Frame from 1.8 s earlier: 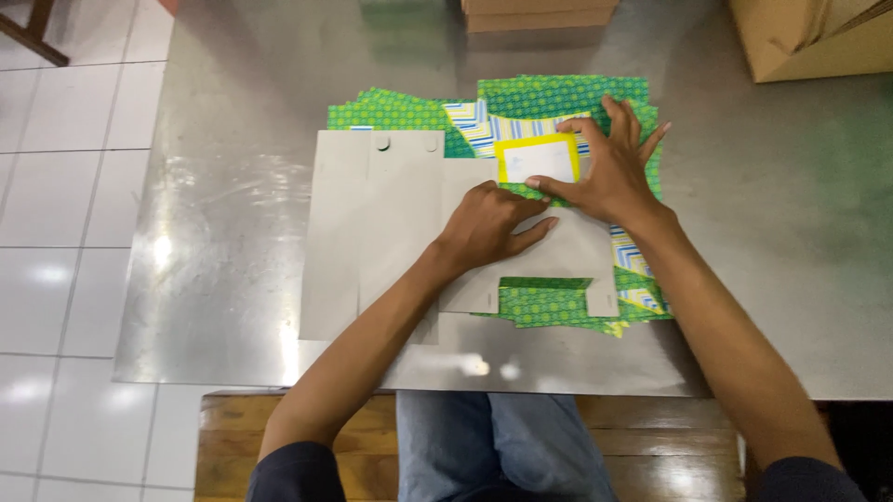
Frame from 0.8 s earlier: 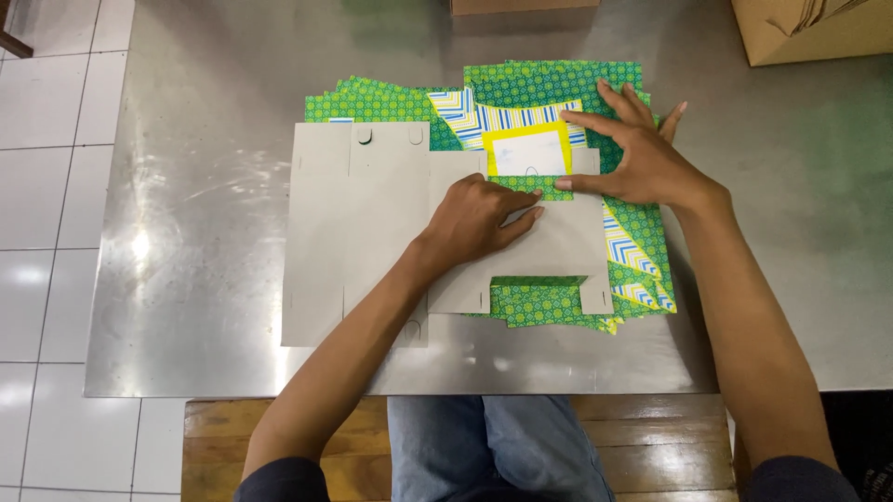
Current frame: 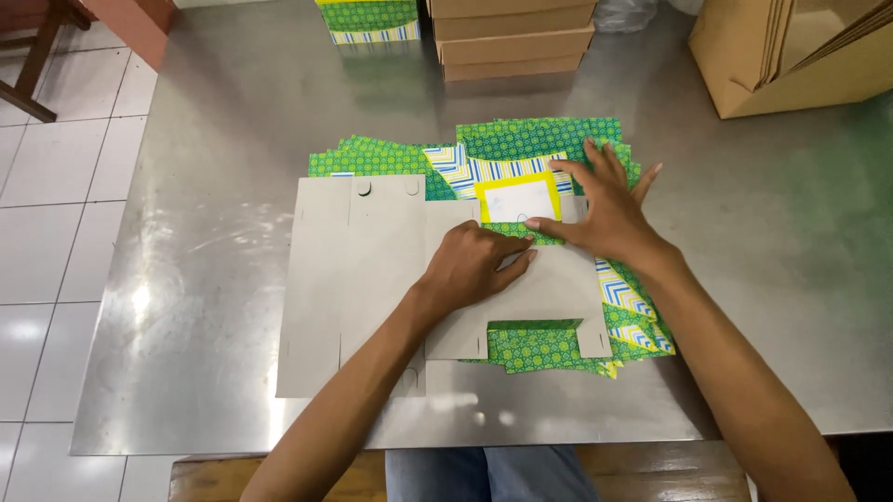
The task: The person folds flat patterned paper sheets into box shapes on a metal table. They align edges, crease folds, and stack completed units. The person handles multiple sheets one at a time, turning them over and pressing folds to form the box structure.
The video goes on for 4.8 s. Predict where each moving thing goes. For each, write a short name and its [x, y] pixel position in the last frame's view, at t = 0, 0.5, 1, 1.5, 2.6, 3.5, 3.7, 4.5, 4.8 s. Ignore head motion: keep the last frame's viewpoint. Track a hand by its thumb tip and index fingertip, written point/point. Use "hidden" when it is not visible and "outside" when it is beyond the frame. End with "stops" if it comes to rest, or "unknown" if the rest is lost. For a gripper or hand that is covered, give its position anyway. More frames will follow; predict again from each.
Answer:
green patterned paper box sheet with grey back: [430, 282] [430, 282] [431, 277] [422, 259] [456, 302] [456, 271] [458, 274] [454, 283] [460, 291]
left hand: [528, 253]/[529, 247] [529, 253]/[527, 246] [516, 242]/[512, 215] [467, 185]/[471, 177] [516, 359]/[530, 352] [543, 298]/[536, 228] [538, 298]/[534, 218] [538, 326]/[535, 235] [538, 347]/[542, 260]
right hand: [532, 225]/[550, 165] [505, 222]/[540, 156] [559, 199]/[559, 175] [521, 320]/[508, 322] [560, 210]/[548, 195] [559, 212]/[561, 201] [559, 215]/[555, 207] [563, 212]/[566, 169] [565, 226]/[568, 169]

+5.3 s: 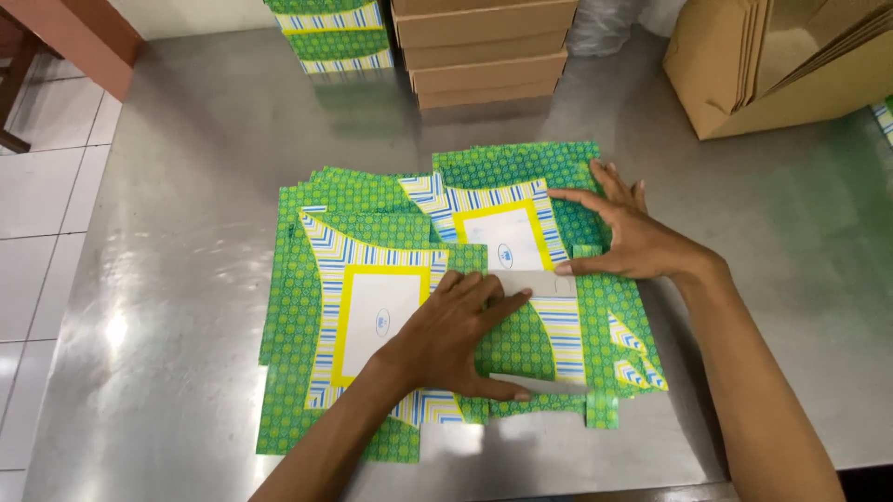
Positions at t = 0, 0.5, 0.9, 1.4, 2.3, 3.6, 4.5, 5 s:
green patterned paper box sheet with grey back: [440, 332] [442, 330] [441, 331] [440, 332] [441, 330] [425, 316] stops
left hand: [527, 405]/[526, 299] [524, 401]/[530, 299] [524, 398]/[529, 299] [529, 400]/[529, 301] [522, 398]/[530, 300] [509, 354]/[496, 268] [506, 331]/[496, 270] [506, 327]/[498, 270]
right hand: [552, 276]/[550, 195] [553, 281]/[547, 187] [506, 276]/[526, 197] [491, 272]/[507, 205] [556, 279]/[559, 186] [518, 307]/[508, 222] [540, 356]/[500, 245] [486, 362]/[481, 236]

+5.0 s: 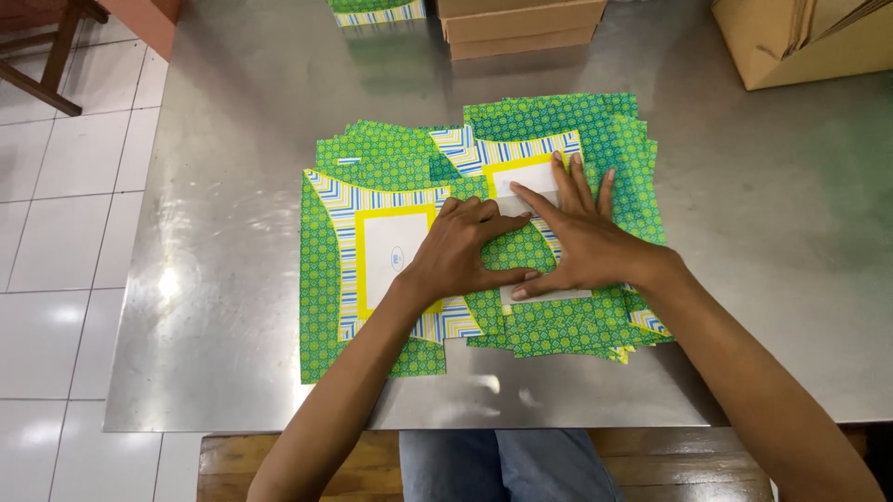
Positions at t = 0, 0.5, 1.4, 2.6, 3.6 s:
right hand: [513, 306]/[511, 188] [510, 306]/[510, 194] [569, 303]/[546, 184] [525, 298]/[524, 185] [549, 295]/[532, 178]

